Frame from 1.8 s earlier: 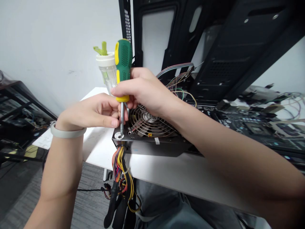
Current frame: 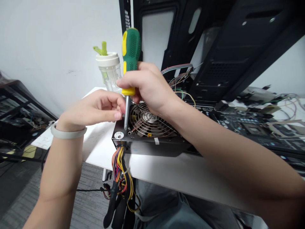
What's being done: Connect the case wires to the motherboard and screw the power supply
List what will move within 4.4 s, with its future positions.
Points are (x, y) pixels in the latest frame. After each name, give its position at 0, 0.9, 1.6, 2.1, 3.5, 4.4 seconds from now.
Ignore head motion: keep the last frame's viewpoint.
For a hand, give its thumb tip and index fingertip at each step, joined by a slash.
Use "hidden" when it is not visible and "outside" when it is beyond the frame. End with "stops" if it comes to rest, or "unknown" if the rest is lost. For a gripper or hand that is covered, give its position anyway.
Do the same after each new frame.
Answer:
green and yellow screwdriver: (129, 81) (285, 50) (208, 71) (218, 63) (186, 89) (186, 87)
left hand: (127, 118)/(121, 119) (125, 90)/(125, 93) (133, 101)/(134, 98) (138, 116)/(138, 100) (138, 114)/(139, 99) (147, 99)/(140, 104)
right hand: (117, 83)/(132, 84) (209, 88)/(252, 45) (200, 26)/(201, 59) (204, 53)/(214, 60) (186, 75)/(182, 85) (184, 73)/(183, 83)

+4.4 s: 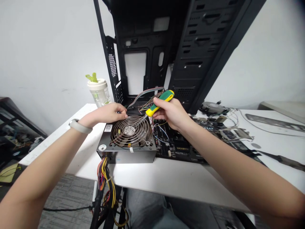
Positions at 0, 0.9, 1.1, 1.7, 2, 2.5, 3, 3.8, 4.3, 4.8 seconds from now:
green and yellow screwdriver: (153, 108) (186, 88) (204, 78) (220, 72) (221, 73) (224, 72) (227, 72) (258, 58) outside hidden
black power supply with cables: (128, 138) (128, 138) (128, 138) (128, 138) (128, 138) (128, 138) (128, 138) (128, 139) (134, 141) (128, 137)
round wire fan grille: (130, 130) (128, 129) (127, 129) (126, 129) (129, 129) (125, 114) (118, 114) (107, 115) stops
left hand: (128, 116)/(124, 119) (133, 112)/(126, 115) (135, 117)/(127, 119) (133, 117)/(127, 119) (133, 116)/(129, 118) (123, 93)/(118, 96) unknown
right hand: (151, 99)/(152, 105) (183, 72)/(182, 83) (204, 59)/(201, 72) (213, 54)/(216, 65) (211, 57)/(216, 65) (215, 55)/(221, 64) (210, 58)/(213, 67) (251, 35)/(248, 49) outside unknown

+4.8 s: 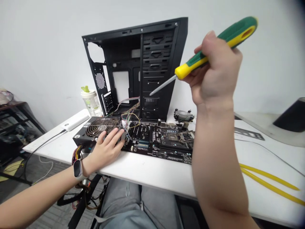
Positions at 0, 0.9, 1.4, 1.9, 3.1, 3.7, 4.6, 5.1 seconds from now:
green and yellow screwdriver: (198, 61) (200, 68) (204, 90) (206, 100) (210, 131) (218, 137) stops
black power supply with cables: (100, 132) (88, 124) stops
left hand: (119, 146)/(124, 142) (104, 136)/(109, 134) unknown
right hand: (204, 36)/(200, 54) (211, 34)/(207, 49) unknown

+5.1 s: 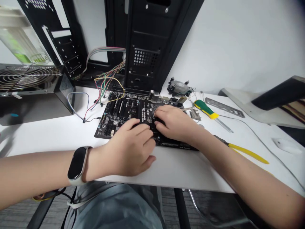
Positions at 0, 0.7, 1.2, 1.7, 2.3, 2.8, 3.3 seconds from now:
left hand: (156, 153)/(148, 145) (139, 155)/(144, 156) (126, 159)/(131, 160) (134, 186)/(132, 182) (161, 182)/(154, 181) (162, 194)/(152, 180) (158, 178)/(151, 176)

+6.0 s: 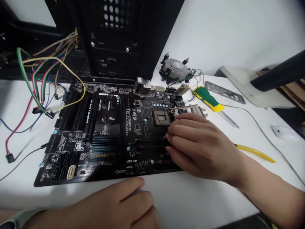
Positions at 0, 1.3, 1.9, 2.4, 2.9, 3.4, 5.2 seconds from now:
left hand: outside/(147, 226) (154, 215)/(156, 209) (139, 219)/(142, 207) (143, 219)/(141, 205) (136, 223)/(139, 206) (139, 220)/(141, 206) (139, 228)/(144, 212)
right hand: (168, 143)/(174, 150) (182, 148)/(184, 156) (177, 148)/(177, 153) (176, 149)/(174, 153) (175, 150)/(177, 156) (174, 150)/(175, 155) (248, 85)/(247, 93)

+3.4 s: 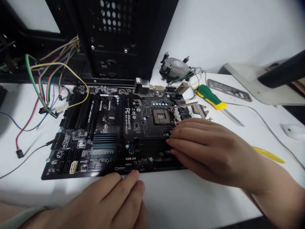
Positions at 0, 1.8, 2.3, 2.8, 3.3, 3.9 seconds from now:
yellow-handled pliers: (265, 153) (265, 153) (264, 161) hidden hidden hidden
left hand: (138, 215)/(140, 202) (138, 224)/(143, 207) outside/(147, 209) outside/(145, 207) unknown
right hand: (172, 148)/(174, 153) (250, 81)/(250, 90) (246, 159)/(254, 160) unknown

